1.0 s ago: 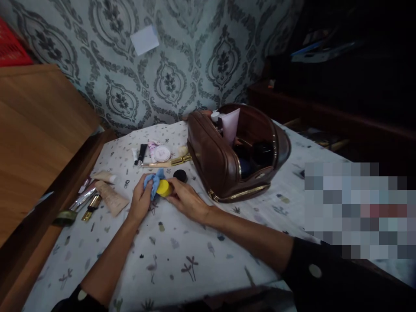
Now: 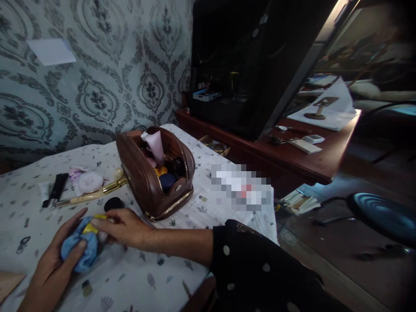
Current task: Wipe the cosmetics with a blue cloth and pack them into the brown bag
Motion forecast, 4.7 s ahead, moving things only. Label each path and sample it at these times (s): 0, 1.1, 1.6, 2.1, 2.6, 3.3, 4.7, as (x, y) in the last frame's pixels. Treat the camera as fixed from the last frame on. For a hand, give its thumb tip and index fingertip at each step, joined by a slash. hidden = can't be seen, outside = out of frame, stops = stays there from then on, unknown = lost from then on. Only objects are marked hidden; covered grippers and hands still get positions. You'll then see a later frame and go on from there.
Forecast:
blue cloth: (81, 248) (103, 253) (91, 254) (102, 251) (89, 261) (104, 262) (71, 248)
small yellow jar: (93, 226) (102, 231) (104, 229) (106, 227) (101, 242) (102, 237) (89, 232)
left hand: (87, 237)/(86, 211) (99, 238)/(102, 225) (82, 229)/(93, 236) (103, 240)/(99, 217) (88, 232)/(101, 219) (108, 242)/(105, 225) (95, 235)/(100, 214)
right hand: (83, 227)/(97, 230) (107, 219)/(103, 227) (98, 223)/(106, 230) (109, 206)/(110, 217) (97, 219)/(104, 233) (106, 214)/(111, 227) (99, 222)/(98, 218)

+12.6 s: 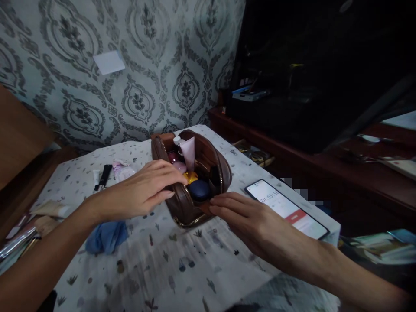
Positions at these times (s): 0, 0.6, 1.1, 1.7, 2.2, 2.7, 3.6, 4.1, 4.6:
blue cloth: (107, 237) (107, 237) (107, 237) (107, 237) (107, 237) (107, 237) (107, 237) (107, 237) (86, 220)
pink patterned tube with pink cap: (118, 167) (118, 167) (118, 167) (118, 167) (118, 167) (118, 167) (127, 199) (126, 200) (121, 225)
left hand: (175, 189)/(188, 187) (173, 196)/(196, 188) (166, 228)/(185, 208) (130, 206)/(134, 193) (125, 176)/(122, 171) (122, 173)/(123, 169) (114, 210)/(125, 196) (112, 208)/(122, 196) (102, 221)/(111, 217)
right hand: (228, 216)/(203, 212) (230, 210)/(210, 210) (217, 221)/(199, 212) (149, 239)/(134, 239) (143, 225)/(134, 220) (141, 226)/(136, 225) (138, 226)/(133, 213) (137, 226)/(131, 210) (132, 230)/(124, 222)

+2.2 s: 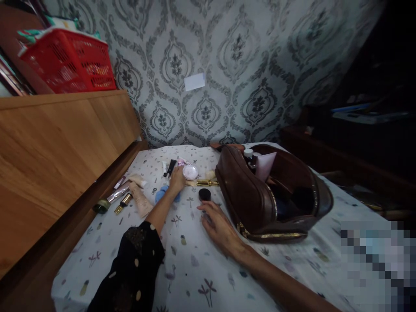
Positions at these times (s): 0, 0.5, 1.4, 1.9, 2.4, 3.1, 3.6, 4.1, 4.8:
blue cloth: (162, 194) (162, 194) (162, 194) (162, 194) (165, 195) (194, 217) (189, 212) (177, 205) (187, 215)
pink patterned tube with pink cap: (182, 163) (181, 164) (189, 191) (188, 192) (187, 210) (190, 213) (193, 214) (191, 207) (197, 211)
left hand: (188, 173)/(186, 168) (185, 169)/(186, 166) (180, 196)/(189, 188) (178, 194)/(187, 188) (177, 200)/(181, 200) (188, 206)/(195, 202) (186, 207)/(189, 205) (175, 196)/(179, 194) (190, 218)/(193, 202)
right hand: (204, 218)/(196, 211) (202, 218)/(196, 216) (202, 217)/(198, 204) (201, 217)/(196, 201) (198, 217)/(191, 208) (194, 221)/(193, 216) (188, 221)/(193, 211) (198, 215)/(197, 212) (197, 213)/(197, 208)

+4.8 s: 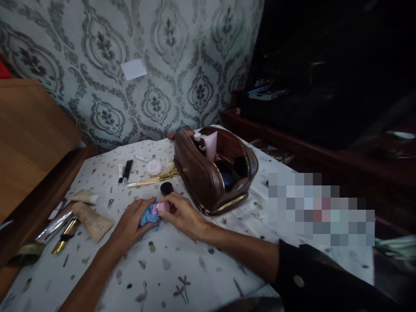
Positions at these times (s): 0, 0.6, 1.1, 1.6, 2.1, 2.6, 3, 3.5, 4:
blue cloth: (149, 218) (144, 219) (142, 229) (143, 224) (138, 235) (141, 234) (143, 238) (138, 233) (139, 238)
pink patterned tube with pink cap: (160, 209) (164, 212) (165, 225) (162, 221) (165, 222) (168, 222) (163, 221) (157, 216) (162, 226)
left hand: (155, 219)/(155, 200) (148, 204)/(146, 208) (152, 219)/(153, 210) (147, 207)/(138, 224) (146, 222)/(153, 202) (152, 222)/(153, 207) (154, 219)/(154, 212) (149, 211)/(147, 212) (149, 215)/(147, 216)
right hand: (160, 212)/(159, 206) (155, 208)/(160, 210) (156, 235)/(154, 225) (157, 233)/(156, 227) (153, 231)/(155, 225) (155, 227)/(156, 219) (151, 235)/(161, 222) (153, 239)/(153, 217) (161, 219)/(151, 230)

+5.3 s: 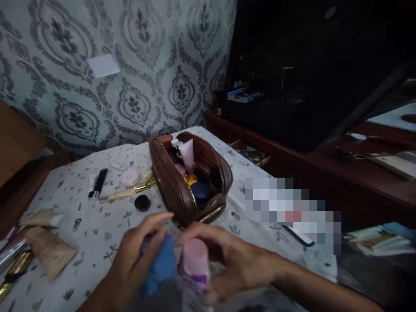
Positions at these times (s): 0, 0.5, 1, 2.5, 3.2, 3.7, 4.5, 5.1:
blue cloth: (159, 263) hidden hidden (189, 222) (163, 254) hidden hidden (131, 199)
pink patterned tube with pink cap: (194, 277) (215, 218) (228, 179) (215, 191) stops
left hand: (163, 231)/(170, 216) (205, 231)/(213, 205) (205, 232)/(212, 209) (186, 221)/(198, 202) (164, 251)/(158, 244) (112, 206)/(121, 194) (137, 190)/(143, 181) (135, 199)/(136, 189)

